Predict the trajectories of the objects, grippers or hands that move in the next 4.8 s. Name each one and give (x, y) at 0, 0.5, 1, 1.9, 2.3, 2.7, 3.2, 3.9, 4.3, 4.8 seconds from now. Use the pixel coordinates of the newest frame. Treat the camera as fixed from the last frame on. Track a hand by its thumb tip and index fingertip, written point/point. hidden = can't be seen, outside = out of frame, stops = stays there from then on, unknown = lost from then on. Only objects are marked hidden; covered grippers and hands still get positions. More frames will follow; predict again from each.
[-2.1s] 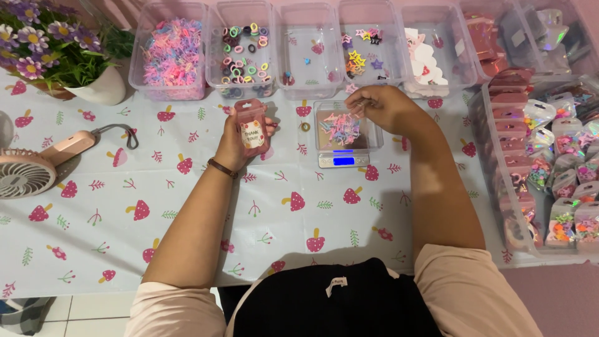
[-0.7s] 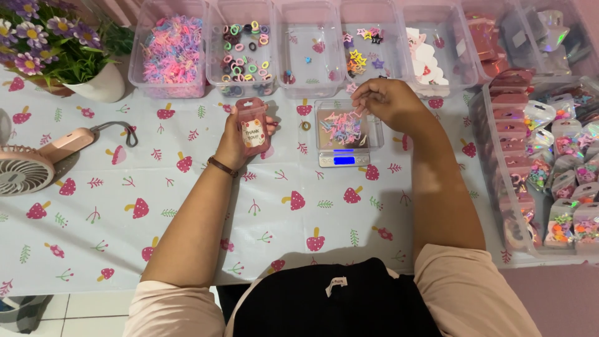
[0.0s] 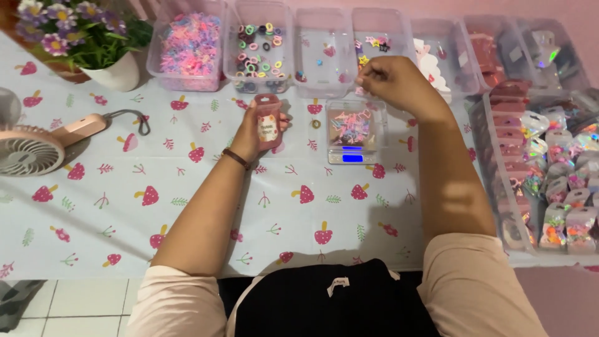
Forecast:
right hand: (360, 80)/(360, 87) (213, 53)/(220, 61) (195, 52)/(194, 53) (206, 39)/(204, 36) (310, 66)/(310, 60) (358, 112)/(351, 106) (367, 111)/(359, 104) (365, 107)/(358, 102) (376, 108)/(360, 105) (375, 109)/(361, 106)

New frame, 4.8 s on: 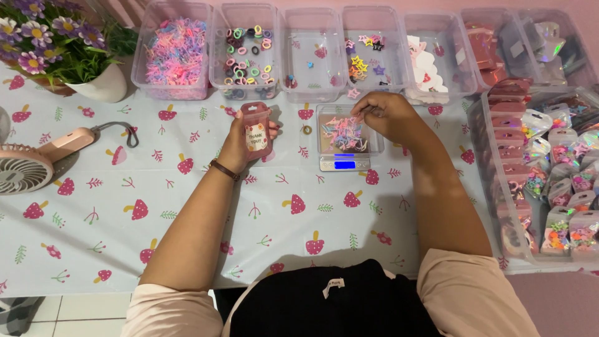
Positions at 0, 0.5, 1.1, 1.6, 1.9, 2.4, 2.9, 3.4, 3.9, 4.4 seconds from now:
pink thank-you pouch: (256, 131) (257, 130) (256, 130) (256, 130) (256, 129) (258, 126) (299, 83) (318, 85) (328, 90) (346, 109)
bunch of small pastel elastic bands: (343, 132) (343, 132) (343, 132) (343, 132) (343, 132) (343, 132) (343, 132) (346, 131) (343, 131) (367, 101)
left hand: (240, 108)/(272, 108) (241, 109)/(272, 110) (241, 109)/(271, 110) (240, 108)/(272, 108) (239, 108)/(270, 108) (246, 104)/(270, 108) (283, 62)/(311, 56) (292, 64)/(330, 57) (306, 72)/(335, 64) (338, 96)/(355, 85)
right hand: (368, 118)/(354, 115) (362, 118)/(351, 115) (379, 109)/(362, 105) (386, 107)/(370, 102) (382, 108)/(369, 104) (392, 117)/(381, 111) (372, 121)/(367, 123) (362, 137)/(353, 121) (360, 122)/(356, 119) (375, 101)/(370, 94)

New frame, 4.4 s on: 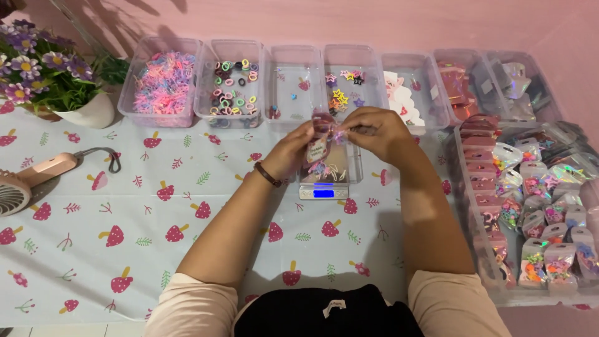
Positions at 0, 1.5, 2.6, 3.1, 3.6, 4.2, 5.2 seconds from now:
pink thank-you pouch: (319, 142) (325, 143) (292, 126) (297, 127) (308, 133) (331, 140) (329, 143)
bunch of small pastel elastic bands: (337, 137) (323, 172) (315, 163) (313, 161) (331, 150) (337, 139) hidden
left hand: (311, 131)/(328, 121) (325, 143)/(339, 129) (267, 112)/(297, 99) (277, 114)/(304, 107) (297, 122)/(316, 113) (329, 141)/(341, 134) (326, 141)/(341, 129)
right hand: (344, 137)/(340, 130) (350, 120)/(346, 144) (322, 168)/(310, 154) (322, 161)/(320, 156) (341, 146)/(335, 143) (342, 137)/(337, 137) (354, 133)/(333, 136)

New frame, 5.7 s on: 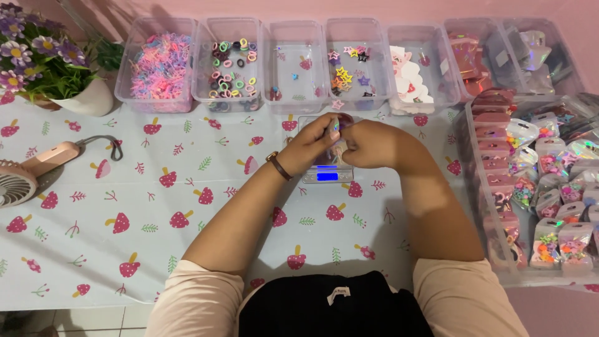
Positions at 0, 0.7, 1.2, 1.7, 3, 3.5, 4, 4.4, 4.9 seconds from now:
pink thank-you pouch: (337, 127) (329, 124) (300, 113) (296, 111) (297, 112) (297, 112) (308, 114) (330, 128) (331, 127)
bunch of small pastel elastic bands: hidden hidden (327, 148) (319, 144) (338, 145) (323, 153) (335, 130) (335, 126) (335, 121)
left hand: (335, 131)/(348, 119) (325, 124)/(343, 111) (287, 100)/(307, 88) (283, 97)/(305, 87) (280, 96)/(306, 88) (280, 95)/(307, 88) (295, 102)/(317, 91) (330, 125)/(344, 119) (324, 121)/(341, 121)
right hand: (349, 154)/(356, 156) (357, 139)/(339, 131) (347, 156)/(347, 158) (311, 163)/(305, 132) (346, 156)/(340, 131) (327, 152)/(319, 149) (342, 132)/(338, 128) (340, 126)/(334, 125) (347, 113)/(335, 111)

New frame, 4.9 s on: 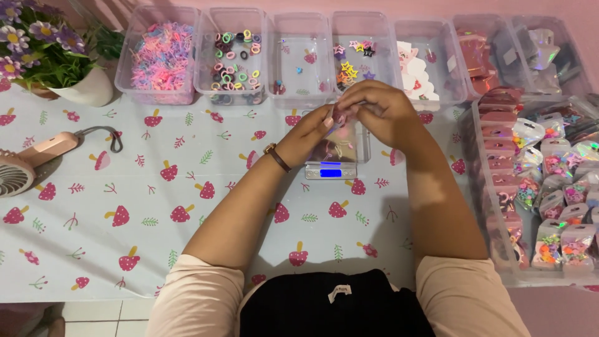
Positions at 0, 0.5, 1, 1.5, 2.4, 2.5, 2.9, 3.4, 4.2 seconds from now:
pink thank-you pouch: (336, 123) (314, 110) (313, 109) (313, 110) (333, 118) (335, 119) (334, 119) (324, 113) (316, 110)
bunch of small pastel elastic bands: (341, 116) (340, 142) (333, 144) (328, 146) (347, 109) (342, 115) hidden hidden (329, 142)
left hand: (330, 116)/(346, 116) (301, 98)/(323, 88) (299, 98)/(321, 86) (300, 97)/(321, 85) (325, 112)/(343, 104) (327, 114)/(344, 110) (327, 114)/(345, 108) (315, 105)/(334, 103) (308, 99)/(326, 95)
right hand: (353, 109)/(341, 106) (351, 146)/(343, 128) (339, 139)/(336, 136) (331, 152)/(322, 141) (354, 110)/(349, 104) (349, 112)/(344, 106) (353, 108)/(340, 106) (357, 149)/(345, 134) (333, 140)/(328, 136)

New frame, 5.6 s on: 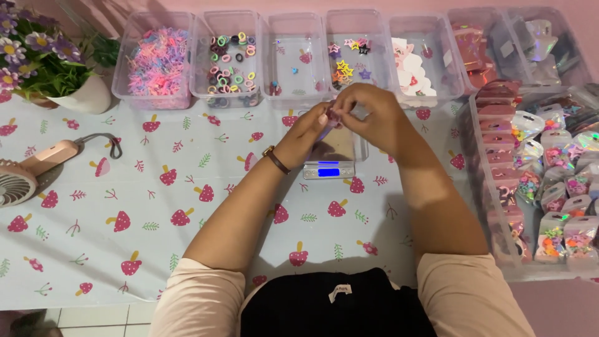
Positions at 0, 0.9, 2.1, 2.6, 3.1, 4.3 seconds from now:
pink thank-you pouch: (329, 121) (310, 107) (327, 116) (332, 119) (335, 122) (324, 126)
left hand: (324, 114)/(341, 111) (298, 99)/(321, 93) (319, 110)/(335, 100) (325, 120)/(340, 107) (329, 119)/(347, 115) (319, 116)/(341, 110)
right hand: (336, 116)/(342, 115) (334, 134)/(319, 132) (342, 112)/(345, 116) (349, 130)/(334, 118) (349, 145)/(343, 144) (350, 127)/(339, 120)

